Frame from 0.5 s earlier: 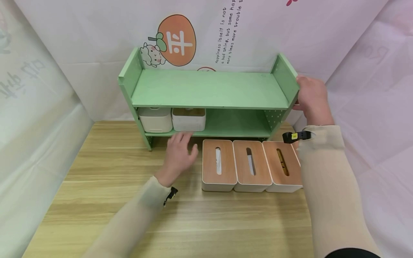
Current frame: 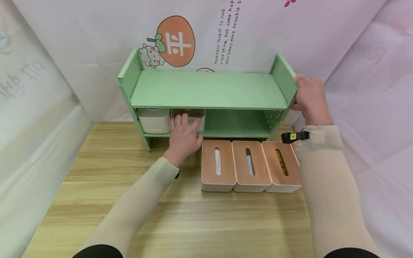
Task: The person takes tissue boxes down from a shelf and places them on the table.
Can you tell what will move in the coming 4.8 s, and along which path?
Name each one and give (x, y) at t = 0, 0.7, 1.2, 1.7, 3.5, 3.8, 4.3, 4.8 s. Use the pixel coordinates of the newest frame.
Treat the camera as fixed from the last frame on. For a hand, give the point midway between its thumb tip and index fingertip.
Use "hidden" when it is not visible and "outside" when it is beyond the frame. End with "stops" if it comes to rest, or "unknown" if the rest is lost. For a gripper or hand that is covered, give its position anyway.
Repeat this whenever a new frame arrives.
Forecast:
tissue box with pale bamboo lid: (188, 119) (190, 122) (191, 124) (191, 126) (190, 129) (189, 130) (189, 133) (185, 142)
left hand: (203, 125) (206, 131) (208, 139) (208, 143) (178, 134) (176, 132) (176, 137) (172, 146)

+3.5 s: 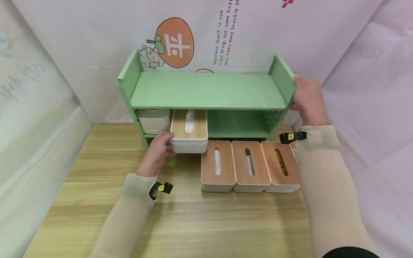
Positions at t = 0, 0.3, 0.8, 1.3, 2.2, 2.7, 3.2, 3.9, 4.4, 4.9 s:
tissue box with pale bamboo lid: (190, 129) (189, 130) (188, 134) (185, 142) (167, 161) (165, 166) (168, 166) (183, 164) stops
left hand: (177, 134) (176, 132) (176, 137) (172, 146) (154, 165) (154, 170) (157, 169) (173, 167) (174, 168) (175, 169)

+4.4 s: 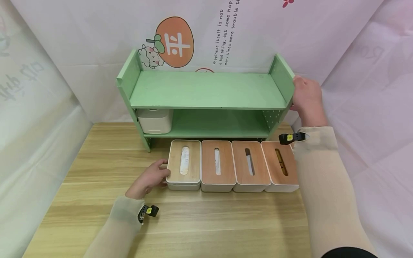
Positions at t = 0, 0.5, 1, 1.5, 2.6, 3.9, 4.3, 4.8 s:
all-white tissue box: (156, 121) (156, 121) (156, 121) (156, 121) (164, 122) (168, 127) stops
left hand: (174, 168) (175, 169) (175, 169) (168, 141) (181, 130) (186, 144) (185, 147) (166, 135)

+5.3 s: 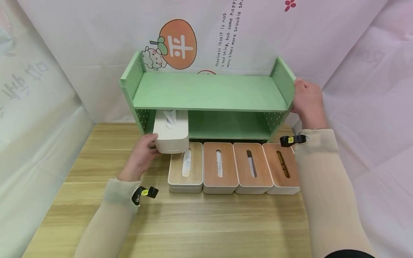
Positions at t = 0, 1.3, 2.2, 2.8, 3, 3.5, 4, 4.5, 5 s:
all-white tissue box: (172, 130) (160, 144) (135, 163) (135, 168) (136, 169) (143, 169) (150, 168) (152, 168) hidden
left hand: (159, 134) (151, 148) (125, 165) (124, 171) (126, 172) (134, 174) (141, 173) (143, 173) unknown

